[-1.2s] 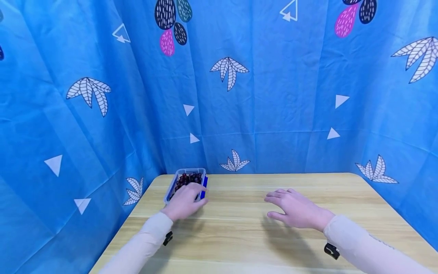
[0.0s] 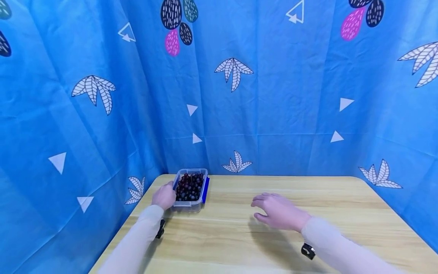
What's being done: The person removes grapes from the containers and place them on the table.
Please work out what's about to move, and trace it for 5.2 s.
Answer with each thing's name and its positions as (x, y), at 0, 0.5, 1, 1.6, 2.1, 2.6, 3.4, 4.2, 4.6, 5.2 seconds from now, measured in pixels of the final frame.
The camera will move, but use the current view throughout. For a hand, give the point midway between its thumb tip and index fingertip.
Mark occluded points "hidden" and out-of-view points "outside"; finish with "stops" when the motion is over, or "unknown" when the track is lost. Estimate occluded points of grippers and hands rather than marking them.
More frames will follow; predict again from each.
clear plastic container with blue clip: (190, 190) (190, 190) (190, 190) (190, 189) (192, 190) (200, 193) (213, 200) (224, 208) (227, 209) (227, 210)
small blue-black grape bunch: (189, 196) (189, 196) (189, 196) (188, 195) (190, 195) (198, 199) (212, 207) (223, 214) (226, 216) (226, 218)
long dark purple grape bunch: (196, 182) (196, 182) (196, 182) (197, 180) (199, 181) (207, 185) (220, 191) (232, 196) (235, 198) (236, 200)
left hand: (170, 187) (169, 187) (169, 186) (168, 187) (170, 188) (177, 191) (190, 198) (201, 204) (203, 207) (207, 198)
right hand: (250, 212) (218, 196) (204, 190) (197, 185) (198, 187) (206, 192) (222, 200) (233, 206) (237, 209) (238, 210)

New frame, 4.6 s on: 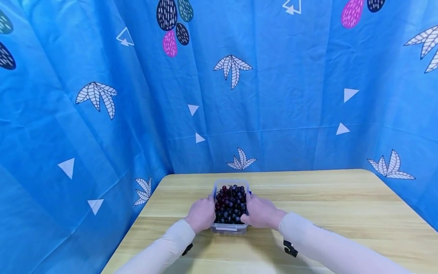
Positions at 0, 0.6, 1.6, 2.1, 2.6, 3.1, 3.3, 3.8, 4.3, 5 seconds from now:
left hand: (208, 205) (211, 197) stops
right hand: (241, 206) (243, 207) (243, 205) (234, 204) (223, 214) (219, 219) (219, 220) (222, 222) (221, 220) (228, 213)

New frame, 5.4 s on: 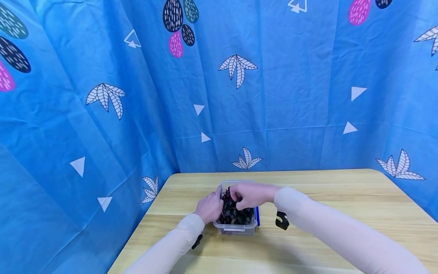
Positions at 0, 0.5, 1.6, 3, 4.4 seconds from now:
small blue-black grape bunch: (241, 211) (245, 205) (266, 198) (270, 201) (264, 202)
right hand: (235, 205) (241, 195) (266, 189) (273, 191) (260, 197)

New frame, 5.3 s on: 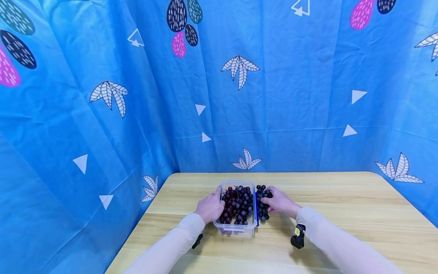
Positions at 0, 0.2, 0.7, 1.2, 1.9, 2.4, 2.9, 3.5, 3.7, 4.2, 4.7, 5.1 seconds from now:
right hand: (260, 197) (263, 195) (269, 196) (265, 198) (264, 197) (265, 196) (265, 197) (265, 192) (262, 189) (249, 189) (235, 189) (232, 190)

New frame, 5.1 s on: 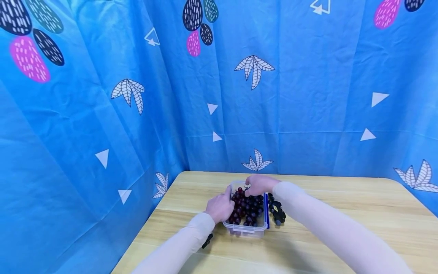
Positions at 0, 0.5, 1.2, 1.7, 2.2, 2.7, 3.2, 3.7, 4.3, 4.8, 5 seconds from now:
long dark purple grape bunch: (254, 207) (254, 207) (253, 206) (253, 206) (253, 206) (253, 204) (253, 202) (256, 197) (264, 188) (278, 186) (287, 187)
right hand: (243, 190) (247, 194) (245, 195) (245, 195) (242, 189) (241, 187) (242, 183) (246, 177) (254, 168) (267, 164) (276, 166)

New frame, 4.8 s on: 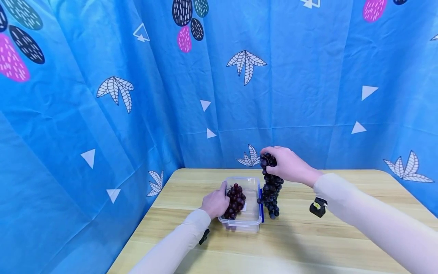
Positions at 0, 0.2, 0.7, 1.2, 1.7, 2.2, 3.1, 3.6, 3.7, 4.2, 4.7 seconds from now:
long dark purple grape bunch: (272, 182) (281, 182) (296, 189) (305, 196) (302, 199) (298, 198) (296, 198) stops
right hand: (261, 161) (269, 162) (284, 169) (292, 176) (290, 178) (287, 176) (283, 176) stops

